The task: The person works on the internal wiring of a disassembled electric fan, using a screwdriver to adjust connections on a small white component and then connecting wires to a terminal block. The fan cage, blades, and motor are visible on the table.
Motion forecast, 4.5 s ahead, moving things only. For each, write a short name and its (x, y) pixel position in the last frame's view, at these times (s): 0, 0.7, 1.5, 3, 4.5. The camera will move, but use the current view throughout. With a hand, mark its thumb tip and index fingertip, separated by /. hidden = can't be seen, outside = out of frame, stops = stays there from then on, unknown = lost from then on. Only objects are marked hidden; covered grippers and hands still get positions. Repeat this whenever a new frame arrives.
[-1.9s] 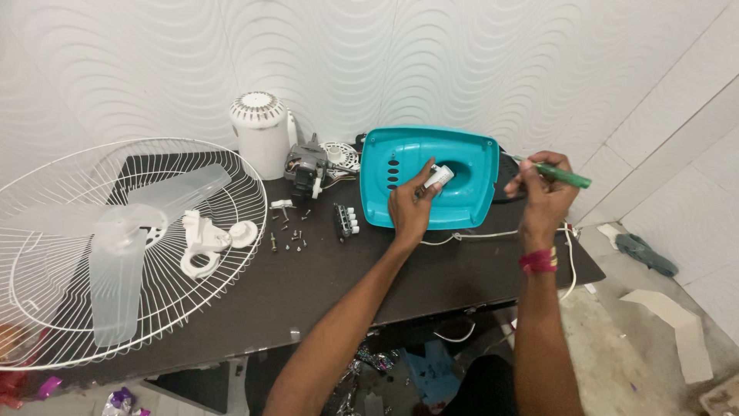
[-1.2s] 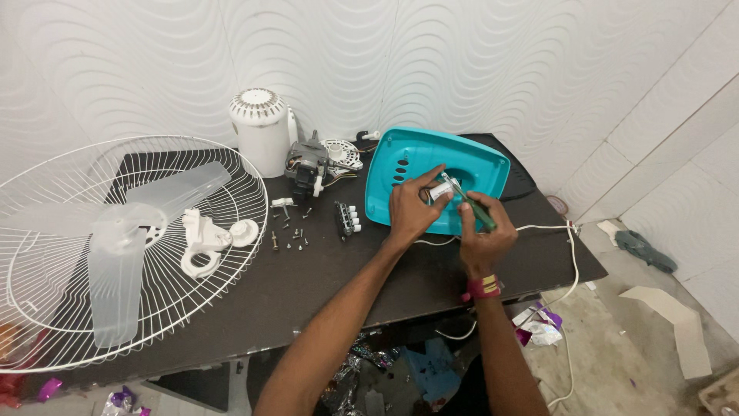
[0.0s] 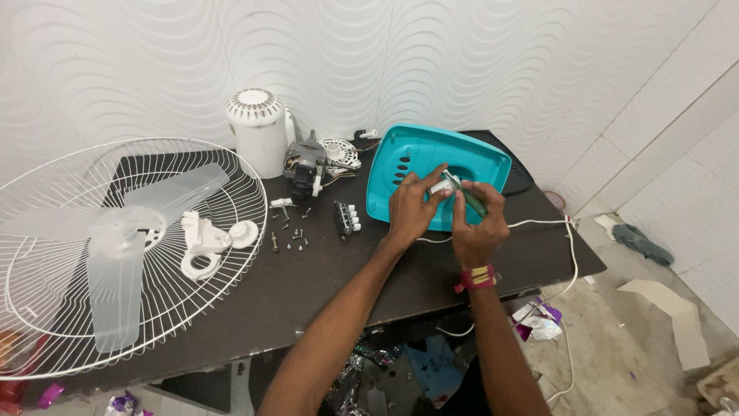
green-handled screwdriver: (468, 196) (459, 194) (451, 193) (452, 186) (448, 186)
right hand: (458, 192)/(476, 183) (449, 194)/(463, 184) (440, 196)/(459, 193) (454, 197)/(459, 190) (439, 197)/(454, 188)

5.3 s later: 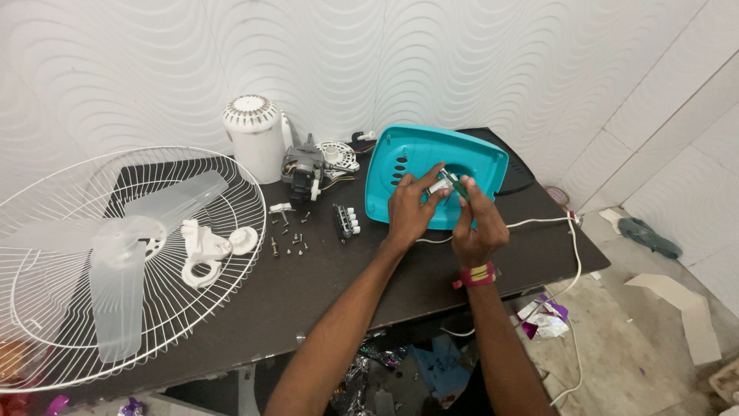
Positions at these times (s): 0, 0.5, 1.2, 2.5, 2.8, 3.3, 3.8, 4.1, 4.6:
green-handled screwdriver: (457, 187) (456, 192) (469, 198) (468, 190) (469, 192) (477, 204) (474, 202) (471, 198) (468, 184)
left hand: (449, 192)/(441, 165) (449, 191)/(441, 164) (452, 193)/(441, 161) (401, 166)/(387, 163) (418, 178)/(403, 176) (419, 184)/(400, 173) (416, 184)/(405, 172) stops
right hand: (464, 194)/(471, 179) (451, 195)/(468, 191) (461, 191)/(481, 193) (444, 192)/(460, 176) (449, 190)/(470, 170) (477, 202)/(476, 193) (479, 196)/(472, 191) (475, 192)/(475, 188) (477, 192)/(482, 190)

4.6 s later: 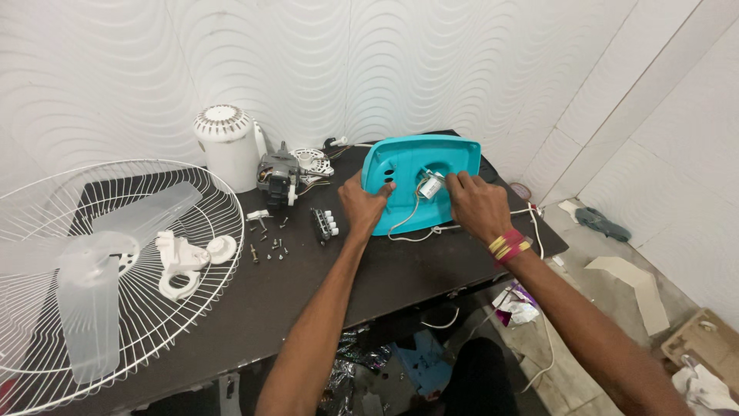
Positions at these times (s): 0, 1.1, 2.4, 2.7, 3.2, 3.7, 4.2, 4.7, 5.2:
green-handled screwdriver: (443, 179) (440, 184) (452, 221) (451, 241) stops
left hand: (394, 184)/(383, 175) (393, 186)/(380, 176) (414, 191)/(412, 180) (418, 195)/(417, 179) (406, 198)/(417, 187) (414, 196)/(421, 185) (415, 195)/(415, 188) stops
right hand: (451, 187)/(456, 185) (449, 185)/(452, 200) (436, 190)/(438, 170) (437, 197)/(436, 182) (427, 204)/(434, 185) (433, 198)/(436, 184) (436, 192)/(437, 176) (434, 198)/(429, 174) (432, 187)/(432, 177)

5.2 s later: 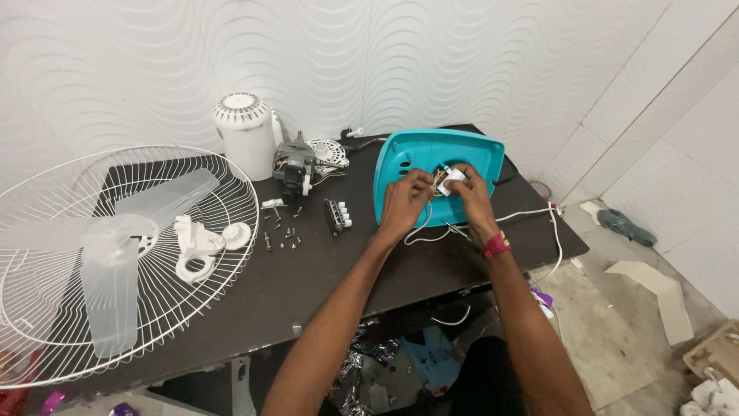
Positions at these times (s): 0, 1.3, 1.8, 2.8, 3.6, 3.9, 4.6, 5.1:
small white capacitor with wires: (451, 181) (448, 183) (442, 181) (440, 188) (435, 187) (439, 183) stops
left hand: (433, 187)/(432, 180) (429, 190)/(421, 188) (412, 172)/(414, 171) (414, 165)/(415, 166) (422, 178)/(417, 164) (414, 172)/(413, 160) (420, 186)/(418, 164) (420, 167)/(420, 161)
right hand: (449, 182)/(449, 173) (441, 175)/(445, 176) (443, 173)/(434, 172) (440, 180)/(446, 174) (445, 177)/(446, 169) (439, 173)/(451, 172) (439, 196)/(449, 191) (433, 209)/(432, 201)

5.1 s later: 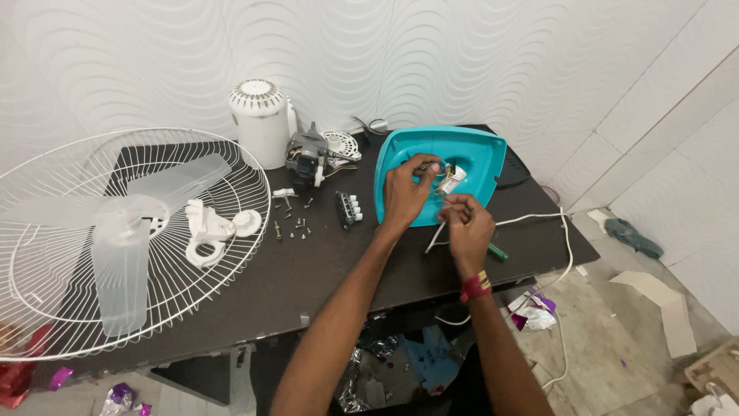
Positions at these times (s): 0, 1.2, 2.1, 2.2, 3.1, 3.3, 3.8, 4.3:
left hand: (438, 165)/(438, 159) (426, 184)/(437, 178) (444, 190)/(446, 177) (443, 194)/(445, 179) (428, 218)/(429, 202) (430, 214)/(430, 200) (420, 201)/(418, 195) (440, 207)/(438, 199)
right hand: (448, 208)/(447, 200) (460, 199)/(462, 200) (463, 209)/(461, 209) (449, 208)/(459, 210) (453, 199)/(453, 196) (453, 199)/(452, 196) (468, 196)/(471, 194) (444, 206)/(448, 200)

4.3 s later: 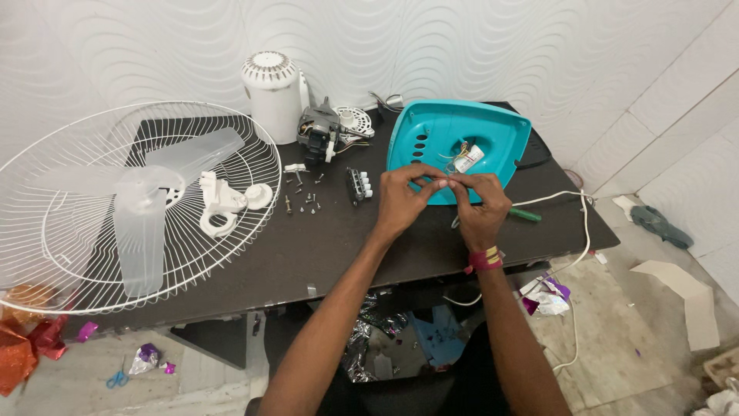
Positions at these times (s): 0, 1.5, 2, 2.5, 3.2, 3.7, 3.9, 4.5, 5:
black switch block with white buttons: (359, 186) (359, 186) (359, 186) (359, 186) (360, 183) (360, 181) (363, 183) (352, 168) (374, 173)
left hand: (446, 181)/(444, 173) (436, 179)/(436, 173) (435, 181)/(436, 173) (435, 176)/(431, 171) (374, 153)/(372, 152) (368, 187)/(348, 168) (358, 175)/(343, 154) (350, 168)/(341, 167) (377, 160)/(374, 158)
right hand: (450, 180)/(455, 174) (453, 177)/(453, 171) (456, 175)/(454, 173) (441, 174)/(444, 171) (435, 179)/(450, 162) (450, 171)/(450, 172) (447, 172)/(445, 170) (444, 175)/(442, 171) (454, 169)/(454, 167)

